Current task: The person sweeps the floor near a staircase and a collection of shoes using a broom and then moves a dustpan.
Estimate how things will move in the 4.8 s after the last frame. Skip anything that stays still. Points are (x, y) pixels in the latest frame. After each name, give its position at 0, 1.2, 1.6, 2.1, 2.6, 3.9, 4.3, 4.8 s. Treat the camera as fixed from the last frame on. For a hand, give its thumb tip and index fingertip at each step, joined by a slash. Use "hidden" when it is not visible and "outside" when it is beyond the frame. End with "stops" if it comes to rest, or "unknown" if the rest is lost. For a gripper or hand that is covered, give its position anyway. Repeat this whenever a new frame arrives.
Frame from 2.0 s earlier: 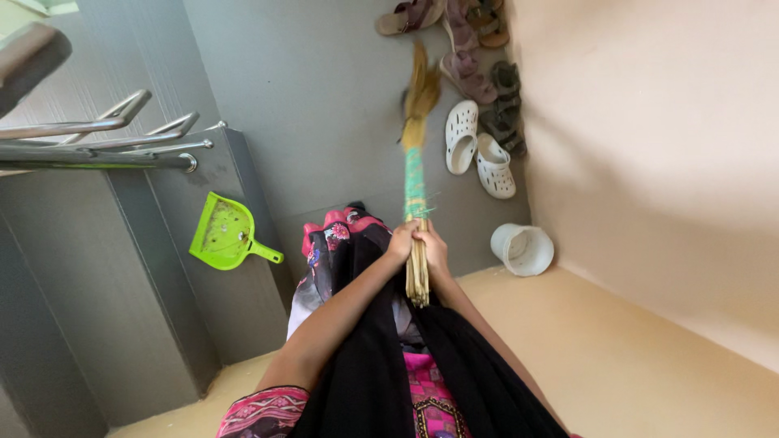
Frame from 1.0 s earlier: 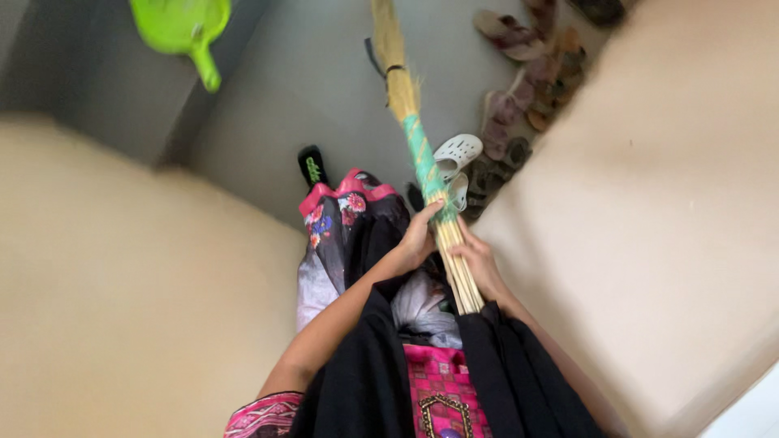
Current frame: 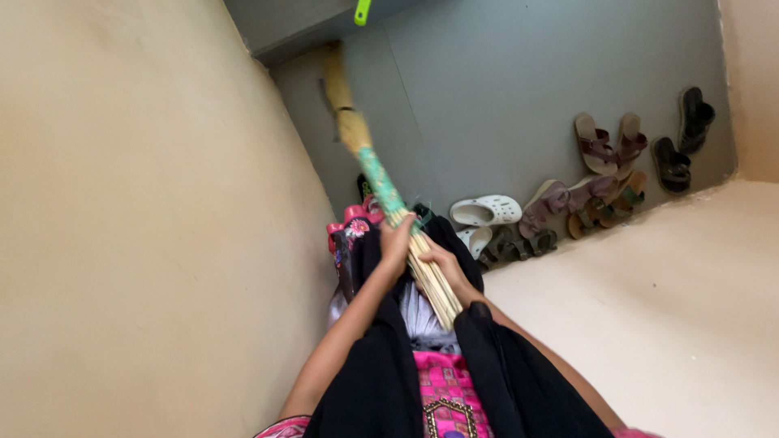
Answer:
straw broom with green wrapped handle: (376, 174) (426, 212) (414, 193) (422, 185) (397, 207) (474, 192) (468, 194) (451, 140)
left hand: (410, 214)/(402, 217) (454, 239)/(456, 248) (446, 240)/(447, 241) (445, 218)/(445, 226) (430, 236)/(434, 242) (487, 237)/(486, 242) (484, 225)/(486, 234) (453, 199)/(455, 209)
right hand: (425, 257)/(415, 234) (456, 266)/(446, 271) (454, 278)/(448, 254) (448, 250)/(442, 234) (438, 266)/(431, 253) (489, 269)/(487, 251) (481, 253)/(477, 238) (451, 227)/(454, 213)

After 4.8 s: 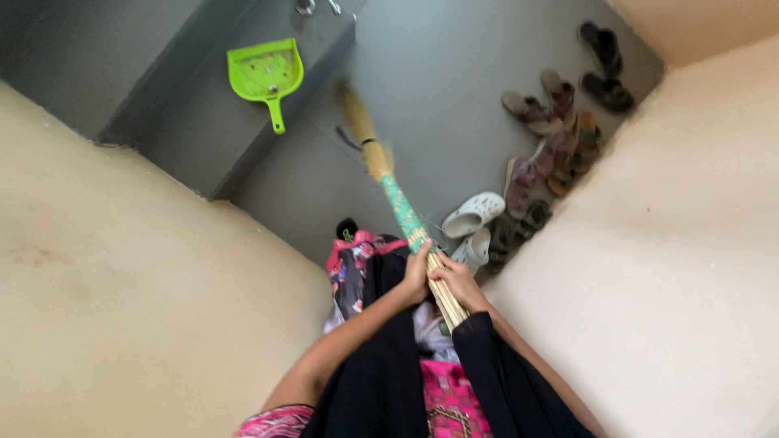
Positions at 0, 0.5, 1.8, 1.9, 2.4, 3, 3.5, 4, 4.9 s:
straw broom with green wrapped handle: (397, 198) (387, 188) (364, 96) (365, 91) (329, 115) (359, 141) (320, 169) (335, 127) (327, 118)
left hand: (426, 243)/(434, 248) (409, 218)/(410, 226) (360, 133)/(355, 146) (354, 132)/(348, 144) (319, 151)/(316, 162) (315, 184)/(309, 171) (294, 186)/(282, 193) (307, 162)/(306, 166) (313, 149)/(310, 156)
right hand: (434, 273)/(432, 256) (403, 242)/(409, 231) (341, 140)/(354, 135) (333, 136)/(343, 132) (289, 153)/(303, 149) (284, 186)/(302, 180) (277, 183)/(269, 179) (297, 167)/(289, 164) (303, 152)/(291, 149)

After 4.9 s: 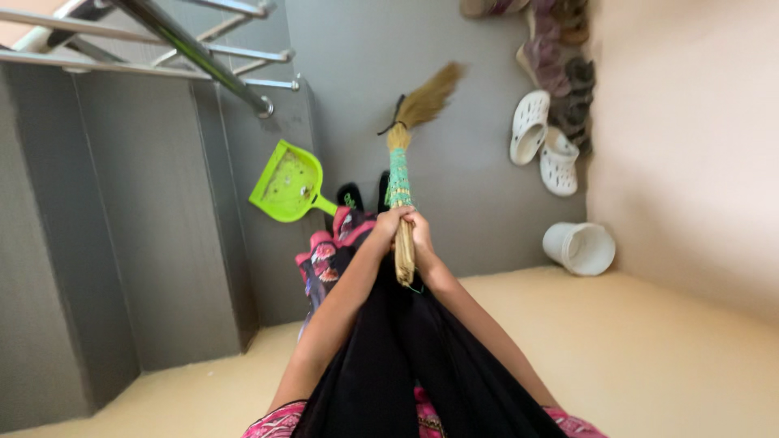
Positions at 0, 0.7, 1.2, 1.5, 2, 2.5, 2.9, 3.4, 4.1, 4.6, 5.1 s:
straw broom with green wrapped handle: (398, 170) (424, 180) (460, 151) (427, 161) (478, 152) (435, 131) (405, 181) (384, 156) (371, 136) (385, 150) (376, 177)
left hand: (411, 204)/(412, 211) (427, 218)/(427, 227) (450, 208)/(450, 209) (434, 205)/(435, 216) (463, 201)/(458, 208) (435, 205)/(440, 202) (425, 218)/(437, 220) (401, 207)/(416, 207) (386, 194)/(395, 197) (403, 183)/(407, 192) (399, 213)/(403, 219)
right hand: (408, 214)/(395, 220) (427, 228)/(414, 233) (451, 221)/(445, 205) (437, 215)/(423, 219) (463, 209)/(455, 199) (434, 219)/(432, 207) (433, 228)/(425, 225) (408, 219)/(409, 201) (388, 210)/(385, 193) (397, 209)/(397, 186) (399, 240)/(402, 216)

